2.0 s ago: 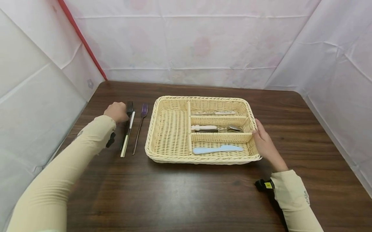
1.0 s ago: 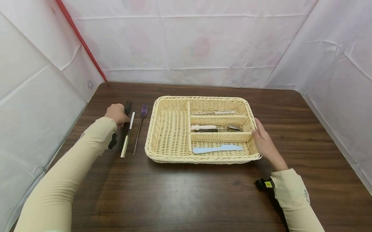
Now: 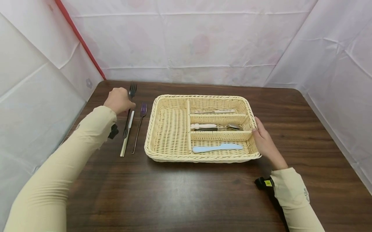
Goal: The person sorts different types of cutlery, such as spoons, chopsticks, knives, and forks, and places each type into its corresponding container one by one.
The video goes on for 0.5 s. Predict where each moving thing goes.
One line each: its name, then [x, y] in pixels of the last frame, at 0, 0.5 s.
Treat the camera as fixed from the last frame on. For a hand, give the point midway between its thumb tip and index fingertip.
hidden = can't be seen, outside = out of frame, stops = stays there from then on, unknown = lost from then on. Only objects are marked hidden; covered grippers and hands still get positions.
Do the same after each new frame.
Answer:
black metal fork: [129, 110] [149, 101]
left hand: [125, 106] [143, 100]

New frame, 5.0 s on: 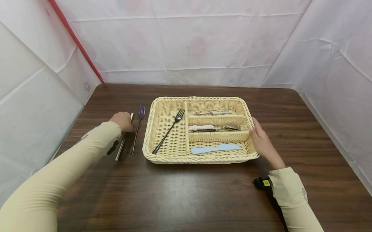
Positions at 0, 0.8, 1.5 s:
white-handled metal chopstick: [126, 134] [123, 125] [132, 104]
left hand: [123, 129] [119, 121] [127, 105]

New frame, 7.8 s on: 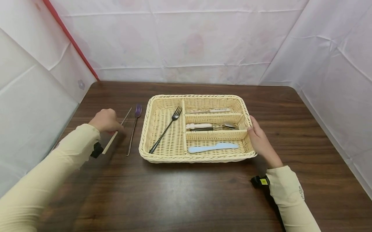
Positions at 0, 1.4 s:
cream-handled metal chopstick: [117, 130] [155, 99]
left hand: [112, 130] [146, 99]

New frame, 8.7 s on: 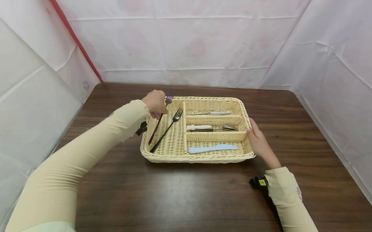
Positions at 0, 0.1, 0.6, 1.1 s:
purple metal fork: [160, 119] [162, 121] [163, 125] [165, 127]
left hand: [158, 111] [160, 113] [160, 119] [162, 121]

